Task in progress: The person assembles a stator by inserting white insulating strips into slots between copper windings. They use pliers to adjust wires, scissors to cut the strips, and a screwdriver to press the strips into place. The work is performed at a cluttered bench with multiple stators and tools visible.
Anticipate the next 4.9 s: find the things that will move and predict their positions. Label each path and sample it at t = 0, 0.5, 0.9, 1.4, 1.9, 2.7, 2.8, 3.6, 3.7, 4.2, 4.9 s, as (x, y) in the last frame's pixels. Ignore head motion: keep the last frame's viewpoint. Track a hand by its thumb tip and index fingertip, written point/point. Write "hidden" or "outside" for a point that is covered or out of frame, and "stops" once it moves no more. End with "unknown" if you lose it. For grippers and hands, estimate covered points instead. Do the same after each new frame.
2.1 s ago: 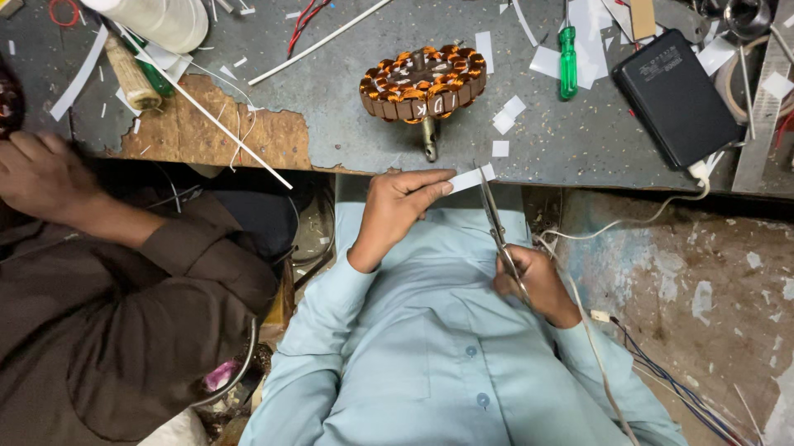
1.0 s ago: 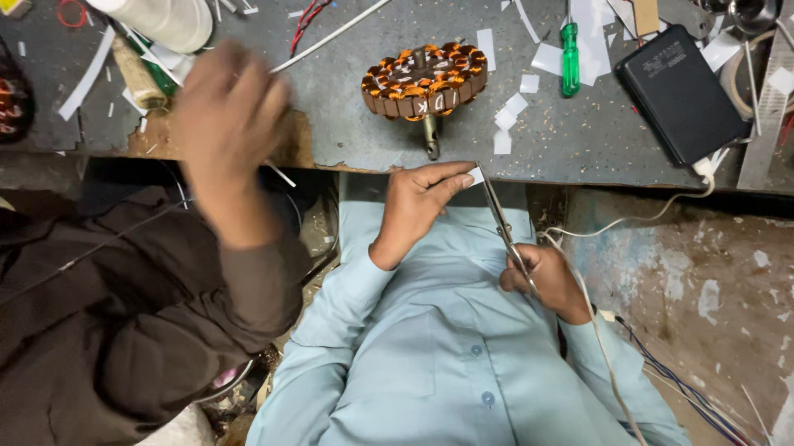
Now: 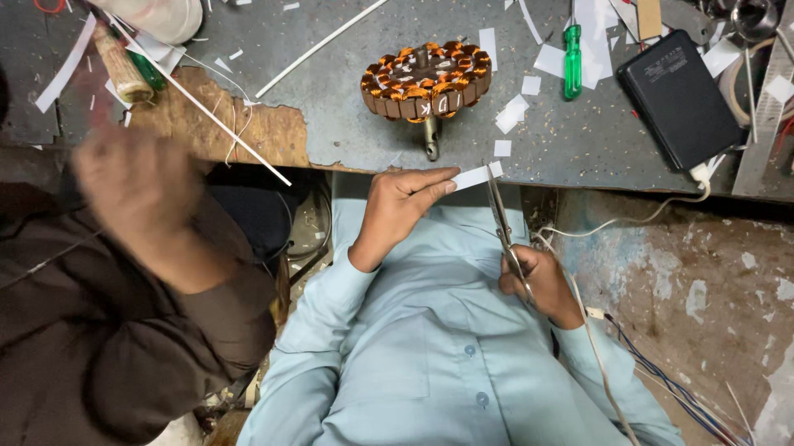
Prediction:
left hand: (452, 186)/(453, 168) (452, 188)/(453, 170) (461, 184)/(462, 168) (461, 180)/(467, 161) (465, 178)/(465, 170) (451, 187)/(457, 172) (452, 184)/(457, 170) (467, 180)/(471, 168) (467, 180)/(472, 169) (452, 180)/(461, 162) (457, 180)/(463, 168)

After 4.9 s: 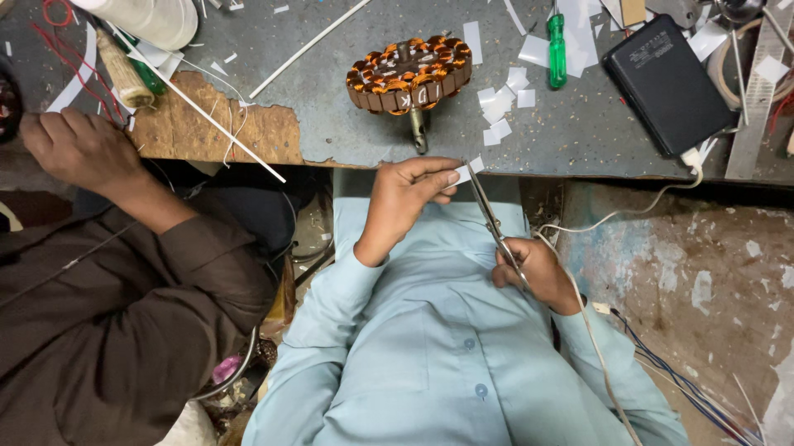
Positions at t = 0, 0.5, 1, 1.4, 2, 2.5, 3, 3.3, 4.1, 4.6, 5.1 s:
large metal scissors: (493, 224) (487, 228) (486, 223) (487, 224) (482, 223) (511, 218) (631, 49) (609, 21) (582, 31) stops
copper-wound stator with shaft: (408, 77) (408, 77) (408, 77) (408, 77) (408, 77) (408, 77) (408, 77) (449, 78) (400, 137) (401, 135) (408, 134)
green-handled screwdriver: (556, 41) (556, 41) (556, 41) (556, 41) (556, 41) (556, 41) (556, 41) (556, 41) (544, 86) (467, 122) (571, 122)
white insulating paper strip: (465, 172) (452, 168) (456, 168) (447, 170) (458, 166) hidden hidden hidden hidden hidden hidden
left hand: (450, 175)/(456, 164) (435, 175)/(442, 157) (442, 176)/(447, 158) (437, 178)/(443, 159) (442, 174)/(445, 161) (440, 201)/(439, 189) (426, 167)/(413, 133) (453, 118)/(458, 48) (411, 161)/(393, 112) (413, 162)/(396, 112) (416, 158)/(400, 120)
right hand: (496, 273)/(504, 272) (492, 276)/(493, 265) (488, 272)/(493, 267) (495, 272)/(499, 269) (487, 269)/(488, 266) (493, 258)/(497, 243) (605, 110)/(627, 95) (581, 75)/(605, 52) (549, 104)/(558, 63) (438, 139)/(446, 108) (515, 137)/(543, 99)

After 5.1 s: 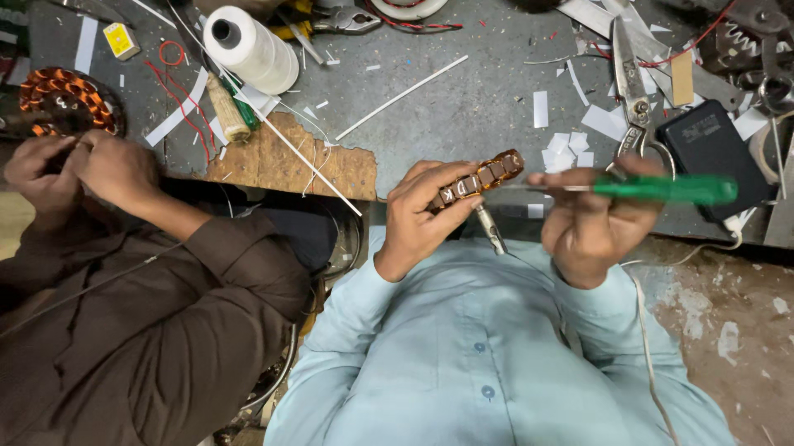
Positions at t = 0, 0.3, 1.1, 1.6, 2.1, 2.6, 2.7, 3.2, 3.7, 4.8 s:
copper-wound stator with shaft: (476, 181) (477, 182) (479, 179) (480, 183) (480, 183) (481, 186) (480, 185) (479, 199) (470, 206) (474, 183)
green-handled screwdriver: (635, 188) (548, 280) (557, 103) (557, 103) (557, 103) (557, 103) (557, 103) (557, 103) (557, 103) (619, 176)
small white paper square: (536, 211) (536, 210) (536, 209) (510, 186) (503, 190) (496, 198) (494, 198) (494, 214) hidden hidden
left hand: (478, 202)/(470, 168) (480, 201)/(473, 167) (481, 200)/(473, 162) (483, 204)/(474, 167) (484, 205)/(475, 167) (484, 208)/(475, 173) (482, 207)/(474, 174) (484, 226)/(478, 183) (481, 241)/(475, 205) (482, 206)/(469, 162)
right hand: (580, 194)/(606, 165) (523, 233)/(526, 223) (533, 224)/(543, 208) (528, 194)/(525, 184) (523, 194)/(516, 181) (512, 207)/(507, 197) (504, 209)/(499, 198) (495, 218)/(502, 176) (489, 234)/(490, 198) (580, 182)/(608, 154)

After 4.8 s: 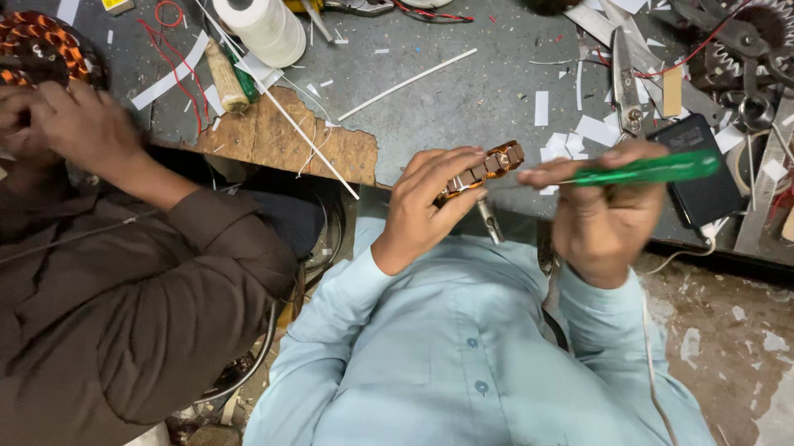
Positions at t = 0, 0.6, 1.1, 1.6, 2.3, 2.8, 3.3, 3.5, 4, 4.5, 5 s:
copper-wound stator with shaft: (479, 173) (475, 177) (475, 177) (478, 179) (484, 174) (479, 176) (480, 178) (479, 178) (482, 180) (483, 185) (478, 191)
green-handled screwdriver: (620, 173) (596, 209) (607, 182) (645, 162) (592, 119) stops
small white paper square: hidden hidden hidden hidden (567, 200) (504, 185) (494, 191) (491, 189) (492, 192) (489, 204) (488, 214)
left hand: (484, 196)/(477, 152) (480, 195)/(474, 162) (481, 195)/(475, 160) (482, 196)/(476, 162) (482, 199)/(477, 161) (478, 199)/(474, 161) (483, 200)/(479, 165) (481, 200)/(478, 167) (482, 211)/(479, 167) (476, 215)/(478, 177) (480, 228)/(479, 191)
right hand: (584, 177)/(612, 152) (571, 200)/(601, 180) (572, 182)/(605, 163) (597, 169)/(608, 156) (558, 227)/(570, 210) (524, 195)/(522, 183) (512, 197)/(511, 189) (504, 206)/(502, 193) (503, 209)/(494, 199) (511, 225)/(493, 206) (500, 219)/(505, 185)

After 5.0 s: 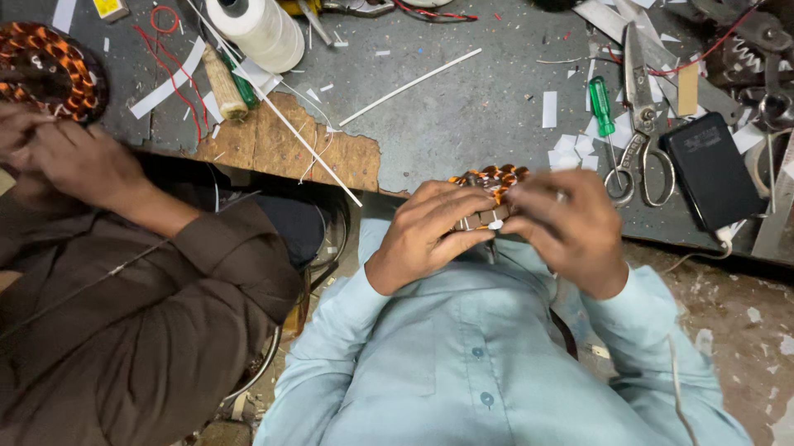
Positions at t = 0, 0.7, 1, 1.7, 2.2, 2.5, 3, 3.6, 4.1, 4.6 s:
copper-wound stator with shaft: (484, 201) (476, 206) (482, 202) (469, 175) (480, 176) (480, 177) (483, 176) (478, 171) (481, 173) (481, 178)
green-handled screwdriver: (603, 115) (603, 115) (603, 115) (593, 88) (614, 198) (535, 190) (626, 187) (623, 110) (584, 114) (584, 114)
small white paper square: (555, 192) (555, 192) (555, 192) (555, 192) (555, 192) (555, 192) (555, 192) (555, 192) (541, 212) (504, 183)
left hand: (486, 238)/(485, 200) (491, 239)/(481, 210) (493, 227)/(477, 202) (461, 193)/(450, 162) (478, 201)/(471, 157) (478, 203)/(475, 158) (482, 197)/(476, 162) (477, 194)/(470, 156) (480, 197)/(473, 156) (483, 200)/(478, 160)
right hand: (507, 229)/(512, 195) (504, 247)/(501, 194) (604, 180)/(593, 136) (582, 116)/(605, 98) (585, 198)/(603, 169) (523, 206)/(529, 173) (596, 196)/(621, 162) (612, 140)/(626, 122) (538, 224)/(542, 211) (526, 190)/(523, 180)

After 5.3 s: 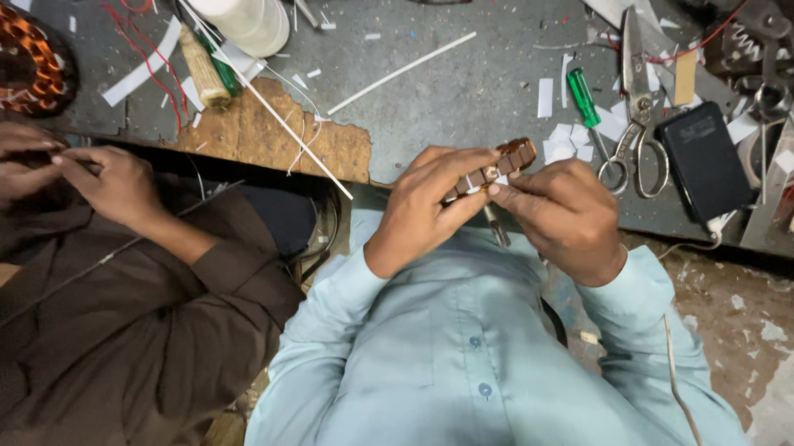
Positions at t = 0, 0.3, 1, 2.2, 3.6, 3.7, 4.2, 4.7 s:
copper-wound stator with shaft: (488, 172) (485, 184) (476, 189) (485, 165) stops
green-handled screwdriver: (586, 107) (586, 107) (586, 107) (572, 187) (683, 191) (656, 76) (606, 83) (606, 83)
small white paper square: (500, 181) (494, 197) hidden hidden hidden hidden hidden hidden
small white paper square: hidden hidden hidden hidden hidden hidden (570, 168) (534, 199)
left hand: (488, 198)/(487, 157) (491, 207)/(487, 169) (480, 230)/(481, 187) (486, 198)/(480, 145) (485, 192)/(480, 154) stops
right hand: (500, 198)/(503, 183) (496, 200)/(500, 162) (492, 229)/(496, 183) (537, 199)/(553, 165) (595, 196)/(609, 178) (625, 112)/(646, 93) (588, 199)/(583, 164) (537, 205)/(542, 197)

